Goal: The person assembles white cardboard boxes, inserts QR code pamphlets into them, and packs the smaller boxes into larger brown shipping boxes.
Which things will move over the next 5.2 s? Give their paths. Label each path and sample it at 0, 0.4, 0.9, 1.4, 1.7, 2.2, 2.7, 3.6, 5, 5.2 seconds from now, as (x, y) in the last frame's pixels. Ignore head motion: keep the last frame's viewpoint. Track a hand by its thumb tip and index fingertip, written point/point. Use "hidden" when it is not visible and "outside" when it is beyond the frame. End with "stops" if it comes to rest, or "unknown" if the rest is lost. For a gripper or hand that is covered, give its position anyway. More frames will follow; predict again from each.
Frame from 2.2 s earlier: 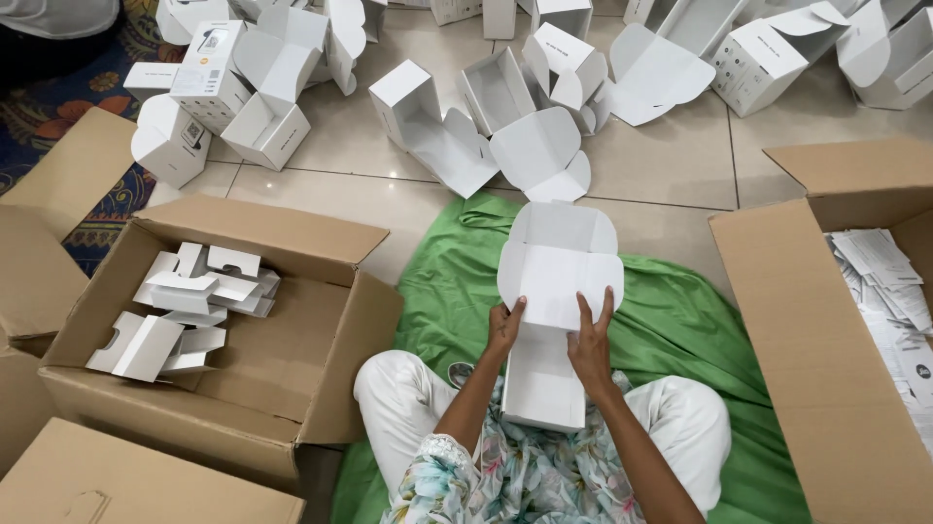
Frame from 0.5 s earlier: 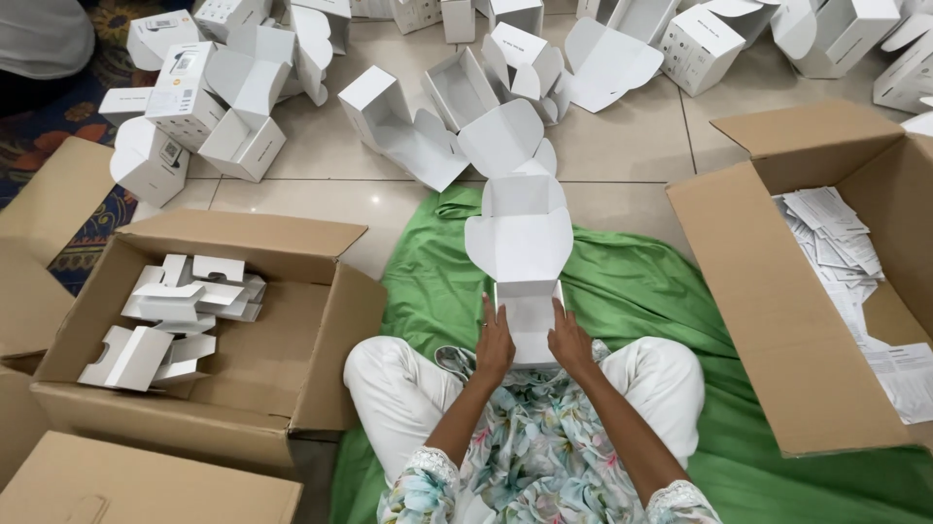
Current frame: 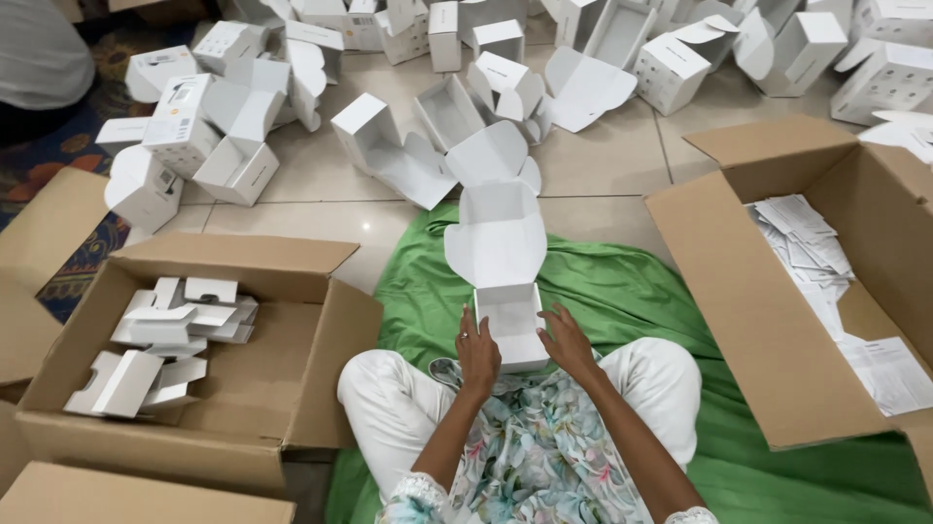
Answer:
QR code pamphlet: hidden hidden (816, 200) (797, 221) (713, 348) (717, 361) stops
bunch of printed leaflets: (889, 374) (889, 374) (889, 374) (889, 374) (889, 374) (889, 374) outside (920, 217) (897, 282) (869, 312)
left hand: (485, 342)/(484, 318) (603, 347)/(614, 330) (707, 382)/(708, 371) (712, 363)/(709, 352) (702, 351)/(690, 348) (698, 350)/(694, 361) stops
right hand: (540, 329)/(540, 312) (781, 266)/(784, 261) (795, 241)/(794, 225) (855, 214)/(860, 205) (737, 313)/(727, 301) (798, 309)/(851, 276) outside outside outside outside

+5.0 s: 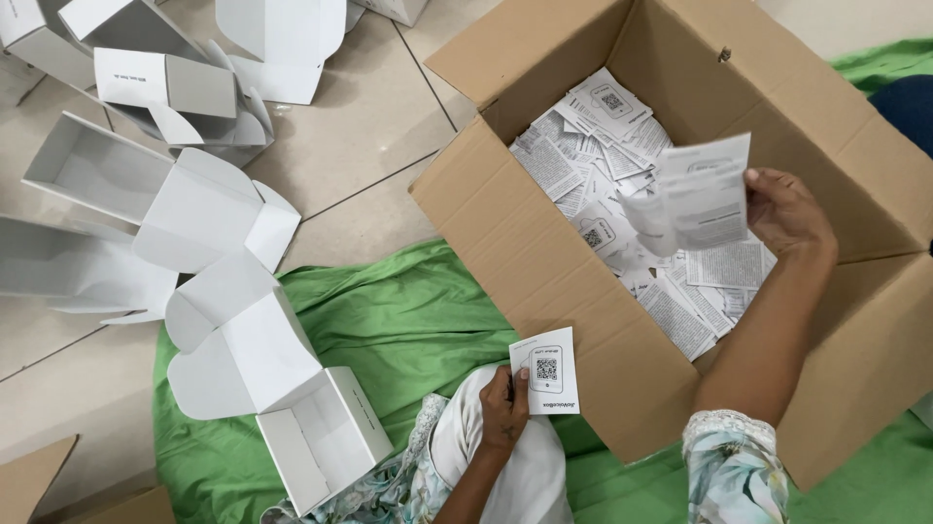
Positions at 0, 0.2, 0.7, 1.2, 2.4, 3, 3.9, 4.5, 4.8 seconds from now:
QR code pamphlet: (545, 371) (546, 372) (549, 374) (549, 374) (539, 363) (525, 360) (544, 348) (503, 379) (424, 426)
bunch of printed leaflets: (691, 196) (673, 243) (673, 243) hidden hidden hidden hidden hidden hidden
folded text leaflet: hidden (686, 193) (692, 191) (724, 185) (710, 217) (710, 217) (710, 217) (710, 217) hidden
Jio logo booklet: hidden hidden hidden (683, 194) (763, 149) (545, 384) (550, 361) (485, 371) (404, 412)
small white label packet: hidden hidden hidden hidden hidden hidden hidden (509, 260) (430, 419)
left hand: (523, 369)/(522, 379) (525, 371)/(525, 377) (527, 372)/(526, 378) (528, 373)/(526, 382) (514, 378)/(524, 368) (497, 376)/(518, 365) (536, 367)/(538, 352) (484, 379)/(485, 372) (409, 428)/(368, 392)
right hand: (753, 170)/(747, 179) (777, 149)/(747, 174) (683, 226)/(710, 202) (764, 186)/(765, 175) (811, 154)/(817, 153) (566, 393)/(571, 379) (531, 139)/(530, 124) (514, 251)/(521, 237) (437, 403)/(439, 399)

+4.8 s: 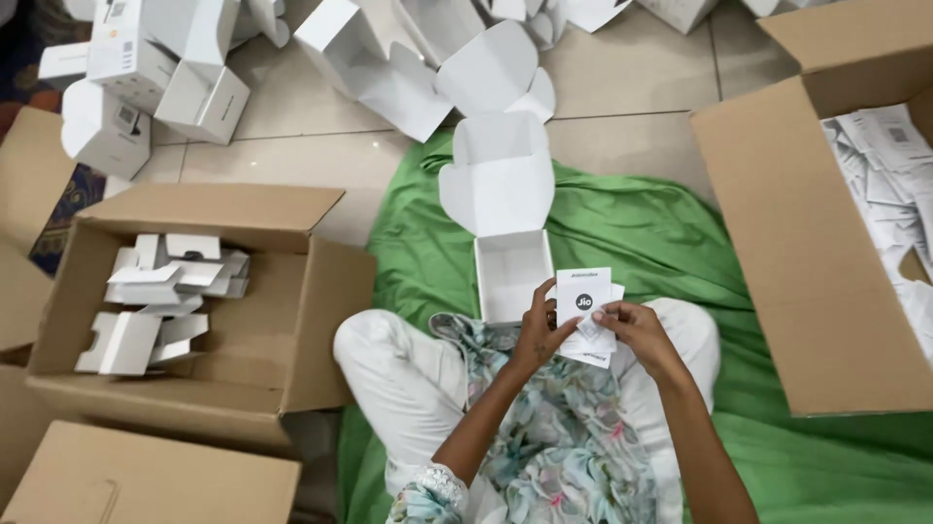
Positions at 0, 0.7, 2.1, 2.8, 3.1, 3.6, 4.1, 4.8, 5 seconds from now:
Jio logo booklet: (583, 306) (441, 331) (441, 331) hidden hidden hidden hidden hidden hidden
small white label packet: (593, 326) (440, 347) (440, 347) hidden hidden hidden hidden hidden hidden
folded white cardboard insert: hidden hidden (229, 343) (496, 298) (501, 279) (494, 279) (495, 278) (499, 300) (499, 300)
left hand: (579, 322)/(552, 280) (234, 412)/(203, 402) (208, 426)/(178, 401) (457, 308)/(453, 302) (470, 275)/(464, 274) (465, 274)/(456, 274) (454, 277)/(451, 262) (403, 335)/(388, 313) (241, 490)/(211, 477)
right hand: (598, 319)/(596, 320) (334, 343)/(319, 324) (287, 334)/(274, 325) (518, 324)/(524, 301) (522, 311)/(529, 291) (516, 304)/(519, 291) (518, 287)/(516, 272) (463, 291)/(466, 279) (338, 380)/(329, 367)

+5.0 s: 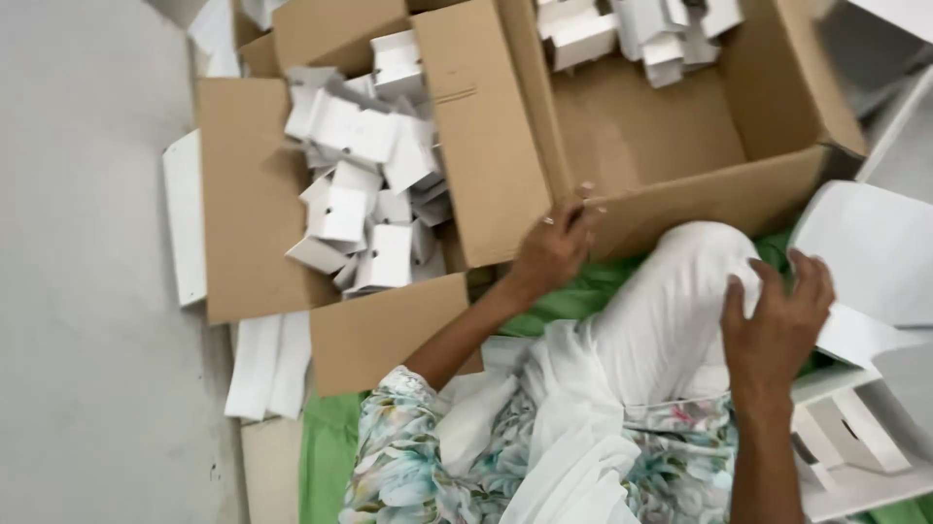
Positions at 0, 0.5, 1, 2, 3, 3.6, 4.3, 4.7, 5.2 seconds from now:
white Jio product box: (867, 393) (867, 393) (867, 393) (867, 393) (867, 393) (867, 393) (887, 415) (883, 419) (899, 421)
white cardboard insert with notched holes: (353, 131) (361, 131) (631, 256) (894, 486) outside (884, 451) (881, 443) (881, 444) (895, 450)
left hand: (587, 237)/(598, 208) (407, 177)/(400, 147) (600, 200)/(601, 191) (832, 427)/(931, 391) (825, 428)/outside (779, 399)/(892, 365) (767, 390)/(851, 374) (791, 391)/(861, 380) (803, 393)/(866, 379)
right hand: (736, 287)/(752, 273) (538, 236)/(567, 182) (836, 281)/(771, 205) outside outside (852, 504)/outside (842, 484)/outside (842, 500)/outside (876, 508)/outside

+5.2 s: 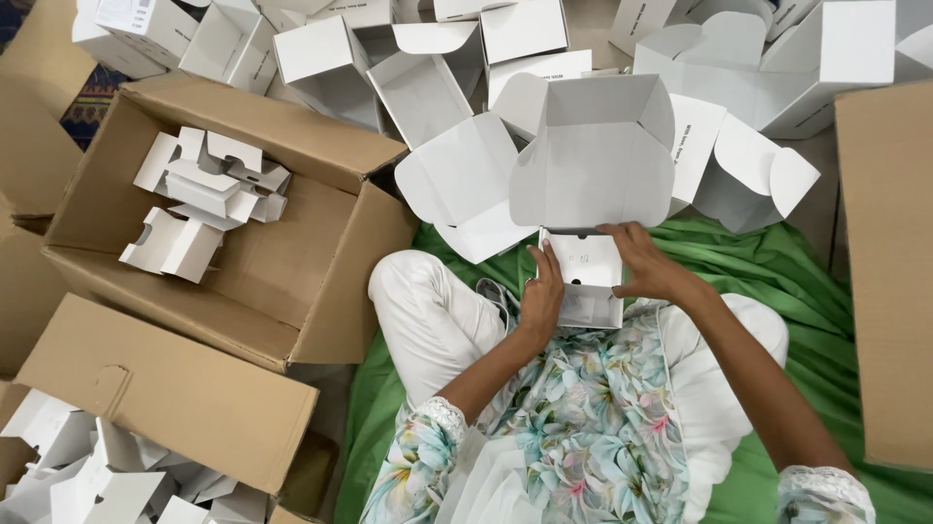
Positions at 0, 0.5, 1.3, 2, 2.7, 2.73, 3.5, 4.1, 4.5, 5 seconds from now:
white Jio product box: (586, 233) (583, 233) (591, 226) (587, 230) (605, 274) (605, 274) (605, 274) (603, 276) (595, 291) (581, 287)
left hand: (538, 278)/(541, 241) (539, 281)/(545, 239) (546, 278)/(546, 253) (556, 250)/(532, 235) (547, 258)/(545, 247) (548, 261)/(545, 247) (549, 272)/(545, 246) (546, 283)/(540, 248) (525, 284)/(526, 256) (559, 283)/(536, 266)
right hand: (618, 296)/(600, 228) (616, 294)/(601, 229) (616, 281)/(620, 244) (612, 254)/(632, 257) (622, 266)/(639, 256) (621, 267)/(637, 258) (622, 276)/(632, 275) (624, 290)/(628, 272) (678, 275)/(661, 273) (600, 285)/(625, 264)

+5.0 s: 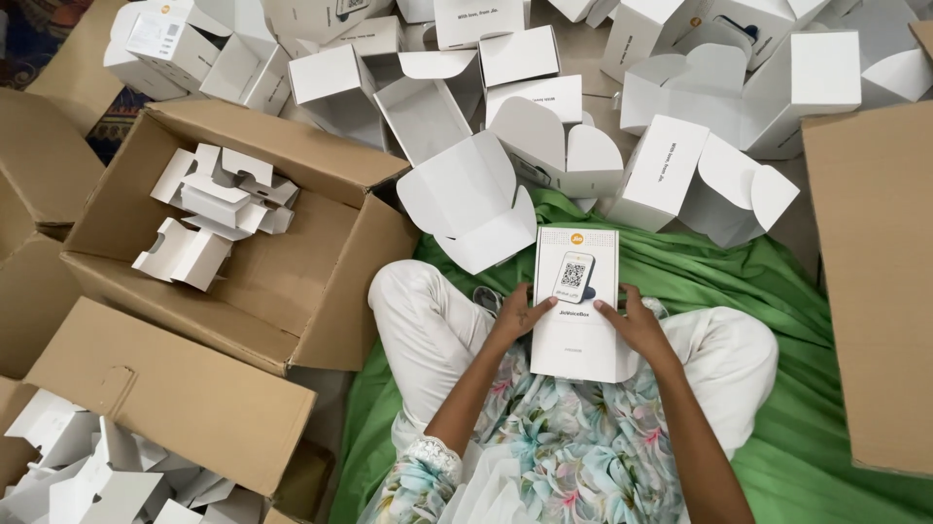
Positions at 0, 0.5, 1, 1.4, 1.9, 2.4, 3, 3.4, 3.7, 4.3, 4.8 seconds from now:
white Jio product box: (577, 301) (588, 285) (585, 287) (593, 277) (593, 285) (597, 288) (593, 289) (581, 292) (582, 287) (588, 310) outside
left hand: (558, 302)/(535, 288) (555, 282)/(540, 276) (521, 242)/(537, 254) (555, 256)/(545, 242) (552, 279)/(539, 247) (568, 320)/(544, 247) (569, 315)/(551, 240) (541, 307)/(544, 291) (548, 307)/(540, 276) (558, 309)/(538, 280) (540, 277)/(549, 279)
right hand: (596, 304)/(620, 285) (631, 281)/(637, 271) (655, 255)/(630, 276) (645, 251)/(649, 276) (637, 269)/(638, 253) (644, 268)/(641, 271) (632, 291)/(634, 268) (603, 346)/(600, 316) (588, 331)/(613, 286) (623, 340)/(636, 299) outside

